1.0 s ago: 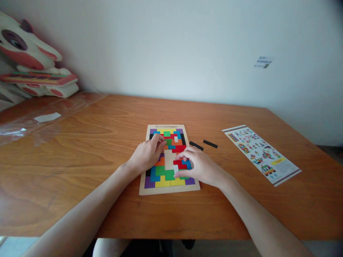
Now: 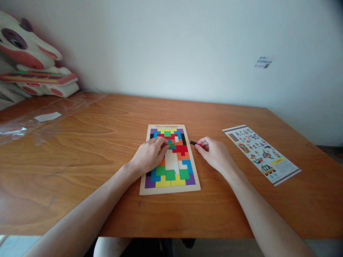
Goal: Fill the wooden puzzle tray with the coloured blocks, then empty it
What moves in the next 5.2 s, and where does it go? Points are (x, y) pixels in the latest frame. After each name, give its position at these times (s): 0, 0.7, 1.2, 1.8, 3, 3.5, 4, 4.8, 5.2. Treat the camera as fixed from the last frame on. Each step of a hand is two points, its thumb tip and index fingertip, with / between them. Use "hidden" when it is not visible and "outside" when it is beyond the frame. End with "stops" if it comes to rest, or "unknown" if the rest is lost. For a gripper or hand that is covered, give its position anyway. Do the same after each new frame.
green square block: (172, 146) (172, 146) (173, 146) (172, 147) (168, 135) (166, 134) (164, 133) (166, 134) (166, 136)
small white block: (176, 168) (177, 166) (196, 147) hidden hidden hidden hidden hidden (201, 150)
left hand: (167, 146)/(165, 147) (167, 147)/(166, 148) (167, 147)/(166, 148) (167, 147)/(166, 148) (166, 136)/(162, 139) (164, 134)/(161, 138) (163, 133)/(160, 138) (164, 135)/(160, 139) (166, 136)/(161, 139)
right hand: (198, 145)/(198, 144) (176, 171)/(178, 163) (196, 143)/(196, 142) (186, 150)/(186, 152) (182, 152)/(180, 151) (182, 146)/(178, 145) (183, 149)/(176, 151) (182, 153)/(172, 148) (207, 137)/(202, 136)

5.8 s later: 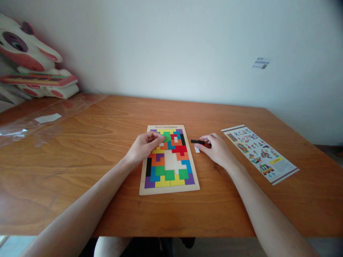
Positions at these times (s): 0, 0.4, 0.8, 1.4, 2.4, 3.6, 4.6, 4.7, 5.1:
green square block: (167, 137) (167, 137) (167, 138) (168, 139) (169, 142) (170, 145) (165, 143) stops
blue L-shaped block: (187, 164) (187, 164) (187, 164) (187, 164) (190, 161) (202, 155) (205, 164) stops
purple L-shaped block: (190, 181) (190, 181) (190, 181) (190, 181) (190, 181) (190, 181) (190, 181) (190, 181) (189, 174)
left hand: (166, 138)/(161, 141) (166, 138)/(162, 142) (167, 139)/(163, 142) (167, 140)/(165, 142) (168, 142)/(166, 143) (170, 145)/(167, 146) (163, 142)/(161, 143) stops
right hand: (197, 144)/(199, 141) (200, 145)/(199, 146) (199, 144)/(200, 143) (177, 159)/(181, 153) (185, 162)/(182, 158) (193, 168)/(193, 160) (190, 181)/(189, 167) (191, 182)/(190, 167) (189, 178)/(191, 170)

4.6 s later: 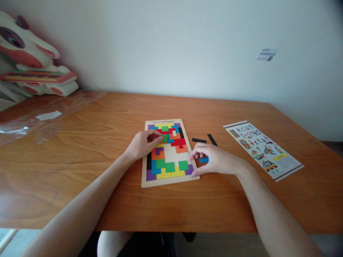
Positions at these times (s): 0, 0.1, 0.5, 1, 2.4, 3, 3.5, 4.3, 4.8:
green square block: (165, 139) (165, 138) (166, 139) (179, 146) (176, 149) (177, 149) (186, 161) stops
purple L-shaped block: (190, 171) (190, 171) (190, 170) (183, 148) (182, 149) (200, 137) (195, 144) (195, 145) (190, 142)
left hand: (164, 138)/(161, 140) (164, 139)/(161, 140) (164, 138)/(161, 140) (177, 149)/(176, 150) (178, 151)/(176, 152) (176, 150)/(175, 148) (184, 161)/(182, 163) (185, 173)/(190, 166) (173, 148)/(176, 144)
right hand: (191, 177)/(190, 163) (192, 178)/(190, 164) (190, 174)/(192, 166) (183, 151)/(188, 144) (183, 152)/(184, 148) (202, 135)/(203, 135) (196, 142)/(197, 143) (196, 144)/(196, 145) (193, 141)/(193, 141)

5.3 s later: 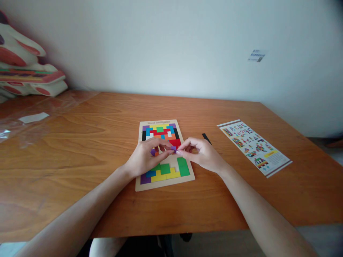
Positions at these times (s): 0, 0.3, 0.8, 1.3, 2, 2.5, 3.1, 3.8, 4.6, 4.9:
purple L-shaped block: (174, 148) (173, 149) (174, 158) (175, 158) (177, 165) (177, 169) (175, 167) stops
long black bar block: (193, 140) (193, 140) (193, 140) (193, 140) (193, 140) (193, 140) (193, 140) (189, 141) (182, 140) (179, 143)
left hand: (172, 152)/(171, 149) (170, 151)/(170, 150) (171, 159)/(175, 160) (171, 160)/(176, 158) (176, 163)/(178, 163) (176, 166)/(178, 167) (160, 143)/(163, 141) (160, 145)/(163, 144) (163, 146)/(166, 143) (171, 150)/(171, 138)
right hand: (177, 154)/(178, 153) (196, 134)/(195, 136) (205, 133)/(205, 135) (206, 134)/(206, 136) (196, 144)/(199, 146) (201, 136)/(203, 140) (199, 143)/(202, 144) (191, 143)/(190, 142) (188, 141)/(186, 140) (187, 144)/(186, 142)

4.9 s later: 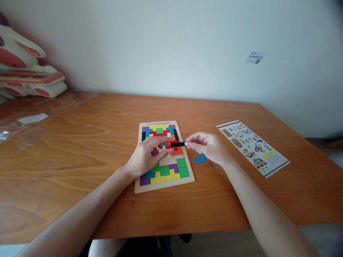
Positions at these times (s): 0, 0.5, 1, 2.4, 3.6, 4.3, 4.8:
blue L-shaped block: (200, 159) (200, 159) (198, 160) (193, 140) (202, 127) (197, 162) (197, 163)
long black bar block: (178, 144) (167, 142) (166, 143) (166, 142) (166, 143) (163, 146) (162, 144)
left hand: (170, 151)/(171, 139) (160, 138)/(163, 136) (161, 138)/(162, 137) (161, 138)/(162, 138) (162, 140)/(162, 139) (161, 139)/(162, 139) (160, 136)/(161, 136)
right hand: (186, 145)/(186, 143) (198, 160)/(197, 153) (196, 163)/(198, 161) (193, 140)/(190, 136) (199, 130)/(199, 127) (196, 162)/(196, 160) (205, 153)/(208, 148)

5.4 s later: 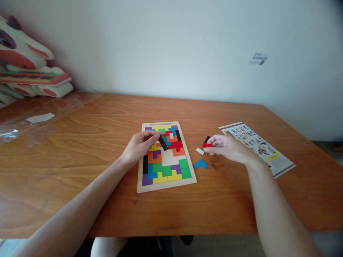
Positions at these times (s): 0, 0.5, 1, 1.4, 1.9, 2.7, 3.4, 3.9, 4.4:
red Z-shaped block: (207, 145) (173, 146) (166, 150) (167, 150) stops
long black bar block: (163, 143) (161, 140) (161, 140) (161, 141) (162, 142) (162, 151) (164, 156) stops
left hand: (162, 134)/(162, 138) (158, 132)/(159, 136) (158, 132)/(159, 136) (158, 132)/(160, 134) (160, 133)/(161, 135) (163, 144)/(162, 145) (165, 164)/(168, 164) (162, 156)/(163, 153) (162, 157)/(165, 155)
right hand: (203, 150)/(207, 148) (175, 150)/(170, 149) (165, 157)/(164, 156) (168, 156)/(166, 150) (183, 142)/(181, 144) (203, 143)/(206, 136) (203, 142)/(207, 136) (204, 142)/(206, 136) (202, 146)/(207, 141)

